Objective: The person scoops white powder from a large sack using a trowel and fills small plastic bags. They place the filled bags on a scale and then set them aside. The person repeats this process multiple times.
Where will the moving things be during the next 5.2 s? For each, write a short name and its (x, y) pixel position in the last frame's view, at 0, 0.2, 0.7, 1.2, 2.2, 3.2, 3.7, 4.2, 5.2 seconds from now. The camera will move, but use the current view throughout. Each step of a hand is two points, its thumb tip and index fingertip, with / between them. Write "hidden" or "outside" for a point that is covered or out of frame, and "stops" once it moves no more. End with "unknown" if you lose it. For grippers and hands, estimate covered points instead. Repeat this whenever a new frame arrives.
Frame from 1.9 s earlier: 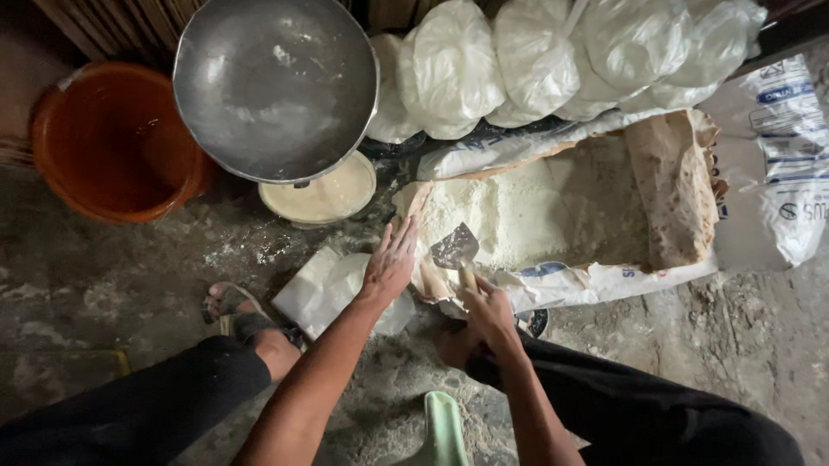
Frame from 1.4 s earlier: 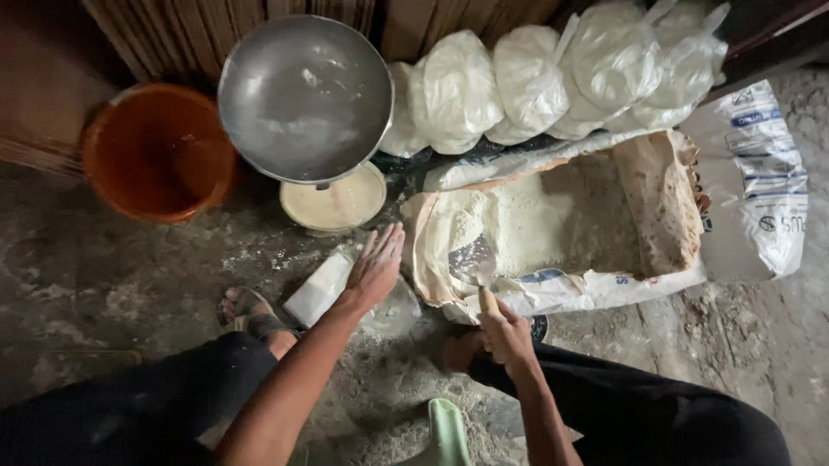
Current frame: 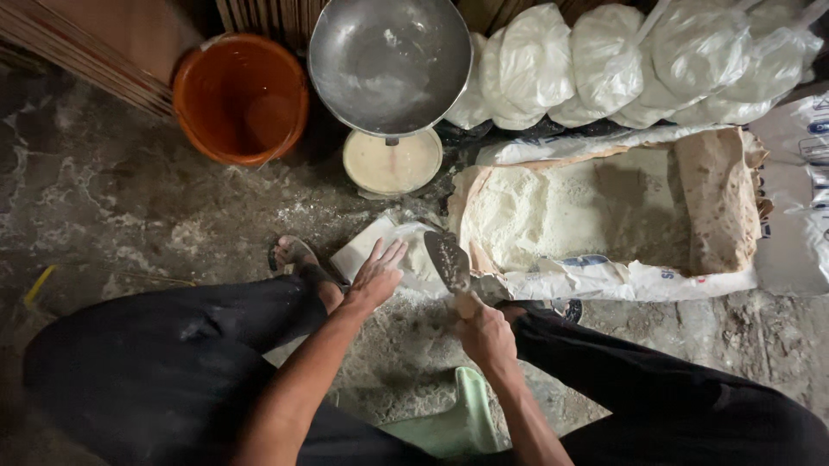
metal trowel with wooden handle: (453, 274) (439, 278) (545, 274) (507, 234) (536, 260) (443, 275) (445, 268) (438, 280) (592, 211)
left hand: (402, 276)/(399, 273) (401, 278)/(399, 273) (449, 255)/(456, 232) (461, 242)/(467, 210) (423, 241)/(431, 218) (393, 270)/(396, 238) (390, 268)/(396, 244) (389, 268)/(396, 244) (477, 244)/(482, 213)
right hand: (460, 324)/(462, 292) (455, 317)/(454, 299) (545, 331)/(544, 329) (507, 270)/(514, 258) (534, 309)/(540, 288) (465, 318)/(460, 295) (470, 326)/(457, 296) (454, 329)/(450, 303) (570, 255)/(591, 236)

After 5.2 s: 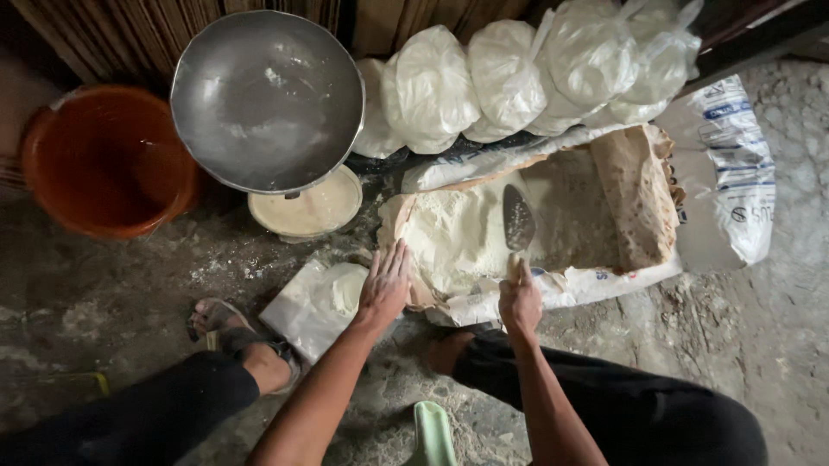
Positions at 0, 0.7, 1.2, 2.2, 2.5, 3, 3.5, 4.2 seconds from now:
metal trowel with wooden handle: (517, 233) (489, 238) (472, 254) (452, 272) (464, 276) (443, 328) (376, 337) (369, 319)
left hand: (409, 281)/(408, 249) (400, 287)/(403, 251) (399, 287)/(402, 256) (397, 277)/(400, 247) (386, 277)/(388, 245) (324, 315)/(338, 289) (315, 321)/(319, 290) (316, 324)/(321, 292)
right hand: (502, 282)/(520, 258) (479, 289)/(487, 260) (471, 314)/(466, 279) (451, 312)/(461, 298) (460, 327)/(472, 310) (462, 403)/(463, 360) (410, 387)/(408, 354) (398, 367)/(379, 340)

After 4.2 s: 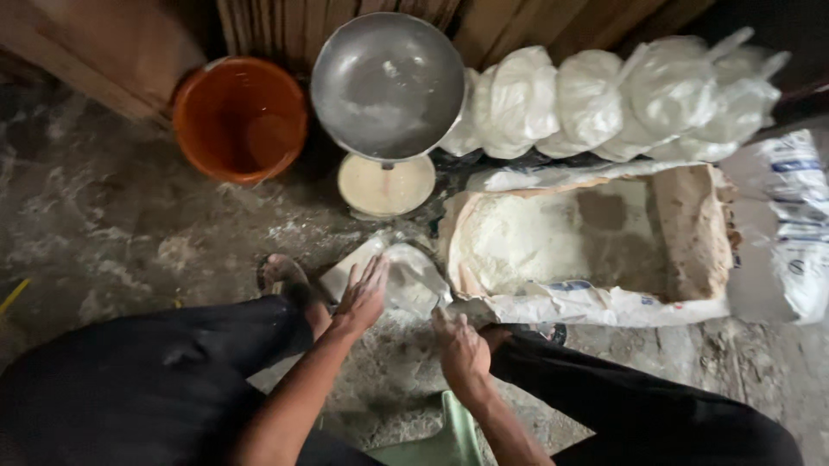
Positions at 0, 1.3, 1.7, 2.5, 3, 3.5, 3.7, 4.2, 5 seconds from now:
metal trowel with wooden handle: (431, 290) (511, 281) (528, 281) (468, 298) (432, 291) (426, 285) (430, 294) (440, 299) (507, 286)
left hand: (377, 290)/(387, 263) (470, 313)/(478, 290) (473, 305)/(485, 279) (415, 316)/(412, 308) (389, 288)/(394, 274) (387, 285)/(389, 272) (386, 286)/(389, 270) (384, 289)/(387, 269) (400, 246)/(402, 247)
right hand: (452, 338)/(437, 310) (508, 318)/(517, 310) (523, 325)/(533, 311) (489, 356)/(490, 326) (449, 335)/(451, 313) (443, 327)/(446, 321) (446, 334)/(446, 315) (455, 332)/(456, 322) (517, 352)/(512, 353)

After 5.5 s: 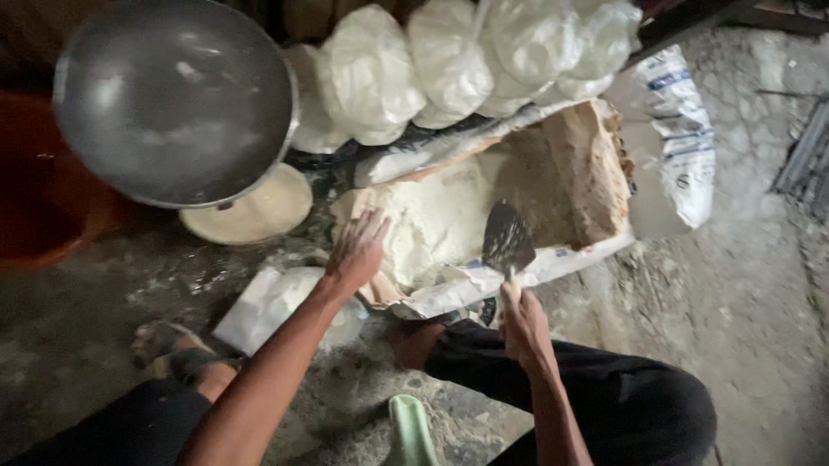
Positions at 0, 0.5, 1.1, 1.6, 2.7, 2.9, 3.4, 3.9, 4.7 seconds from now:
metal trowel with wooden handle: (508, 251) (574, 211) (574, 223) (536, 244) (564, 216) (538, 218) (469, 233) (504, 245) (490, 264)
left hand: (378, 243)/(388, 220) (519, 314)/(506, 298) (499, 310)/(512, 284) (490, 319)/(507, 292) (482, 306)/(500, 286) (473, 309)/(495, 289) (462, 316)/(468, 295) (457, 326)/(460, 299) (402, 276)/(410, 241)
right hand: (499, 283)/(504, 308) (550, 260)/(552, 265) (556, 276)/(564, 270) (514, 286)/(534, 277) (543, 262)/(552, 248) (526, 243)/(530, 246) (462, 282)/(475, 254) (472, 285)/(491, 278) (452, 296)/(470, 296)

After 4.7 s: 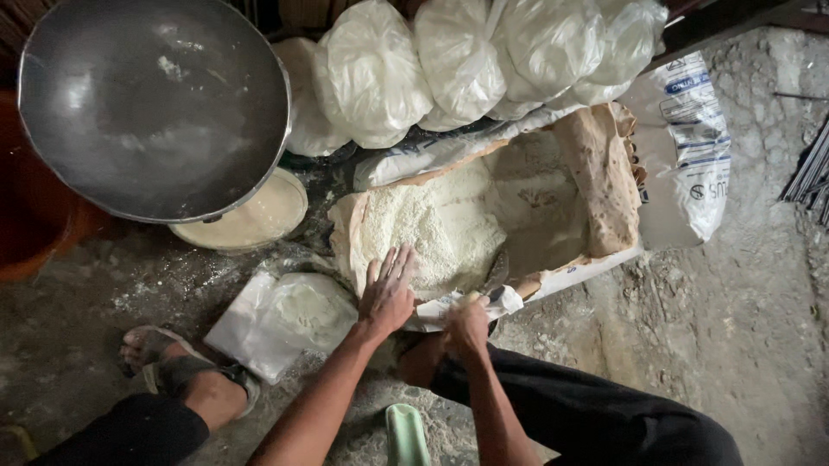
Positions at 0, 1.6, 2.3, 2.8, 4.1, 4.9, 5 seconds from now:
metal trowel with wooden handle: (495, 274) (446, 301) (418, 276) (419, 340) (332, 339) (439, 341) (450, 324)
left hand: (404, 289)/(412, 252) (379, 295)/(377, 259) (369, 290)/(364, 252) (291, 313)/(260, 273) (264, 309)/(266, 305) (332, 300)/(323, 268) (349, 301)/(343, 266)
right hand: (454, 307)/(474, 307) (433, 348)/(430, 348) (418, 312)/(416, 326) (430, 407)/(426, 406) (347, 394)/(353, 365) (450, 407)/(449, 397) (461, 393)/(454, 380)

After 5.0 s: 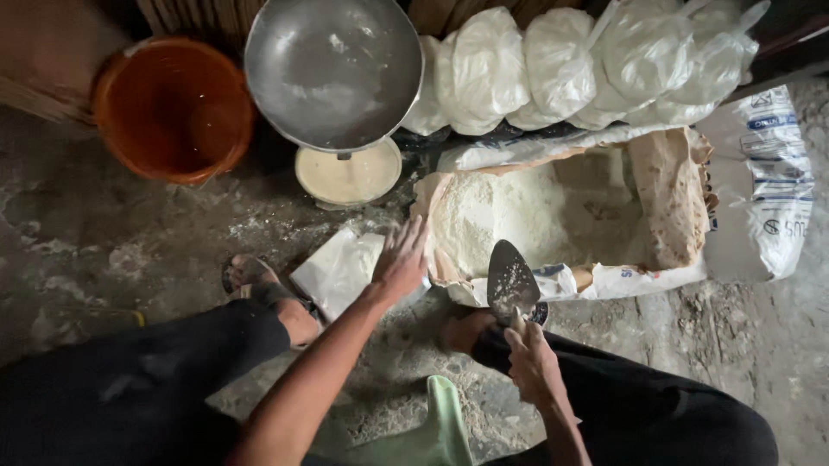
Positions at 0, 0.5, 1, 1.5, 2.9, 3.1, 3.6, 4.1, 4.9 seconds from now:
metal trowel with wooden handle: (513, 290) (476, 258) (500, 285) (464, 310) (409, 285) (398, 293) (451, 300) (508, 287) (506, 277)
left hand: (426, 257)/(426, 227) (437, 274)/(436, 240) (423, 283)/(424, 251) (367, 262)/(351, 229) (359, 287)/(325, 268) (358, 267)/(343, 252) (379, 260)/(363, 227) (433, 250)/(436, 219) (424, 251)/(425, 219)
right hand: (513, 352)/(509, 339) (471, 280)/(474, 285) (495, 321)/(493, 321) (476, 360)/(474, 353) (432, 332)/(427, 304) (413, 343)/(411, 320) (470, 363)/(466, 347) (502, 330)/(509, 330) (498, 324)/(500, 327)

